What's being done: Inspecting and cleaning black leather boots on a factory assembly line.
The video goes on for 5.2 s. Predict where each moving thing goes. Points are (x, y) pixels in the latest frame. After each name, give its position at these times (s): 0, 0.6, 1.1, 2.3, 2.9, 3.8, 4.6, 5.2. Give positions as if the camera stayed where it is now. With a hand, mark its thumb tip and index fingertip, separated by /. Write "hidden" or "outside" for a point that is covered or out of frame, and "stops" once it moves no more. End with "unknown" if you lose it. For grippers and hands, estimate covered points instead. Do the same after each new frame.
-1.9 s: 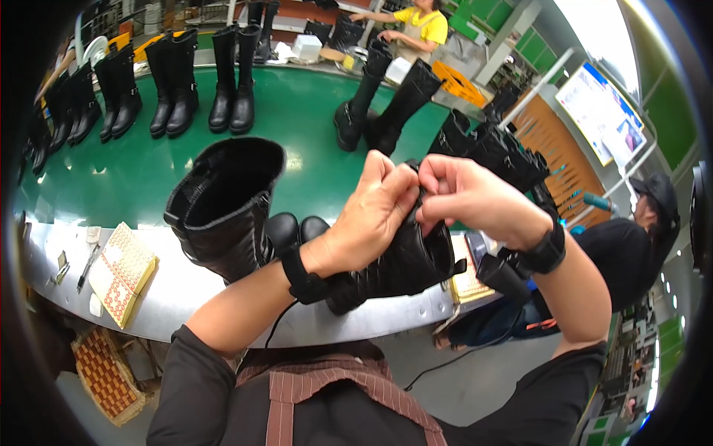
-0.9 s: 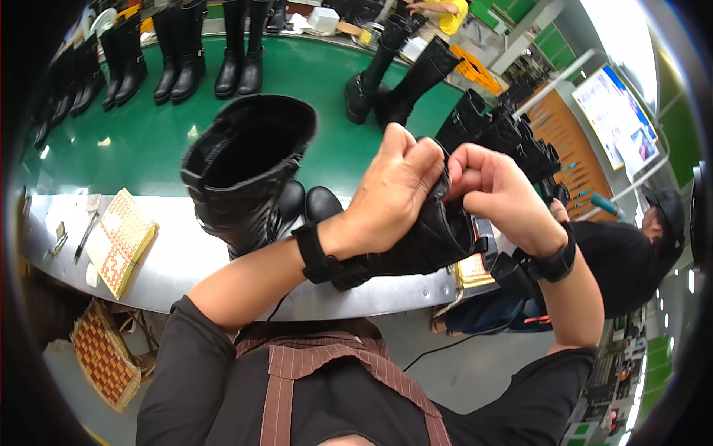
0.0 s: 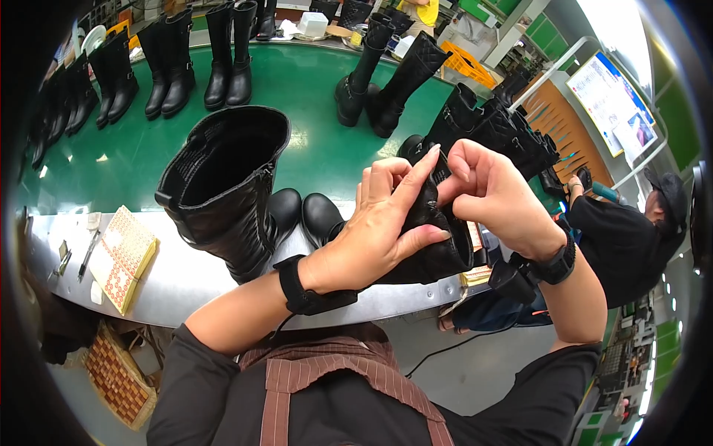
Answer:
black leather tall boot: (228, 195) (228, 195) (228, 195) (228, 195) (228, 195) (304, 208) (259, 143) (261, 61)
black leather tall boot: (418, 240) (430, 243) (436, 245) (425, 216) (394, 227) (327, 281) (244, 125) (240, 57)
left hand: (439, 238)/(436, 155) (441, 246)/(449, 164) (452, 244)/(467, 163) (440, 217)/(430, 140) (251, 279)/(194, 236) (277, 284)/(306, 245) (205, 210)/(208, 197) (206, 216)/(210, 208)
right hand: (449, 204)/(465, 180) (459, 212)/(471, 187) (477, 218)/(476, 192) (511, 143)/(523, 149) (364, 308)/(368, 264) (361, 301)/(369, 255) (300, 49)/(335, 50) (267, 37)/(278, 13)

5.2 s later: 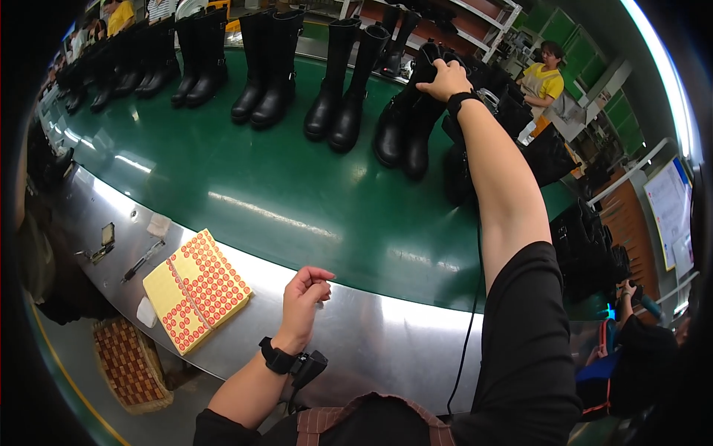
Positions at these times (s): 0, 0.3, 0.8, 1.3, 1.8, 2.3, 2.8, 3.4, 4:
black leather tall boot: (427, 125) (456, 121) stops
black leather tall boot: (403, 109) (421, 113) stops
black quilted buckle boot: (457, 162) (457, 162) (457, 162) (484, 151) (441, 274) (310, 235) (354, 262) (424, 300) (387, 314)
black quilted buckle boot: (540, 162) (540, 162) (540, 162) (508, 169) (536, 345) (561, 358) (574, 401) (574, 401) (592, 390)
left hand: (324, 284)/(330, 276) (323, 284)/(327, 278) (324, 280)/(329, 276) (333, 278)/(337, 275) (448, 381)/(442, 302) (354, 352)/(363, 336) (395, 390)/(360, 336) outside (474, 428)/(520, 414)
right hand: (419, 88)/(434, 64) (419, 125)/(425, 105) (525, 114)/(538, 103) (514, 130)/(532, 130) (543, 380)/(575, 329) (610, 360)/(620, 341) outside/(576, 438) unknown

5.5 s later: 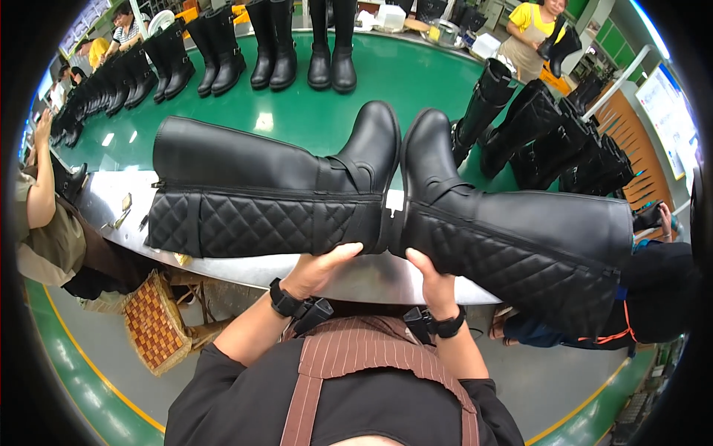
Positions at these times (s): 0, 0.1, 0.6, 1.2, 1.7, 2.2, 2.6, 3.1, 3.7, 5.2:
black quilted buckle boot: (273, 195) (273, 196) (277, 157) (497, 260) (359, 122) (317, 118) (319, 122) (321, 131) (319, 117) (360, 70)
black quilted buckle boot: (513, 234) (511, 250) (320, 241) (449, 156) (451, 140) (418, 114) (421, 119) (426, 124) (429, 123) (407, 51)
left hand: (354, 247)/(366, 228) (365, 246)/(370, 222) (342, 281)/(344, 243) (355, 244)/(353, 182) (307, 199)/(343, 191) (278, 203)/(306, 191) (281, 207)/(309, 193) (281, 202)/(301, 187) (287, 216)/(300, 195) (269, 191)/(295, 189)
right hand: (409, 254)/(413, 233) (398, 252)/(410, 226) (436, 201)/(411, 195) (450, 203)/(418, 188) (454, 218)/(417, 206) (449, 224)/(420, 208) (449, 226)/(422, 211) (454, 220)/(428, 204) (445, 238)/(423, 216) (337, 117)/(353, 103)

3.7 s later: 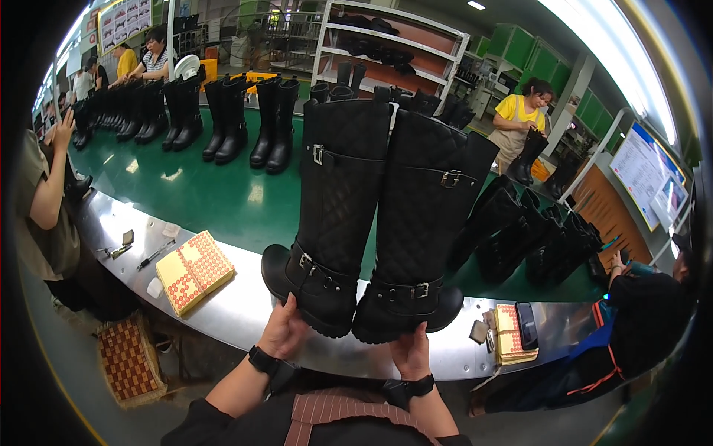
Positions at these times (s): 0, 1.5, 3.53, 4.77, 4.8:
black quilted buckle boot: (332, 217) (365, 176) (404, 155) (394, 138) (395, 138)
black quilted buckle boot: (418, 229) (407, 166) (378, 151) (369, 138) (369, 137)
left hand: (291, 295)/(301, 279) (273, 270)/(296, 272) (311, 281)/(319, 281) (302, 275)/(307, 274) (302, 275)/(307, 275)
right hand: (425, 323)/(406, 305) (342, 216)/(355, 204) outside (355, 183)/(363, 175) (356, 184)/(363, 176)

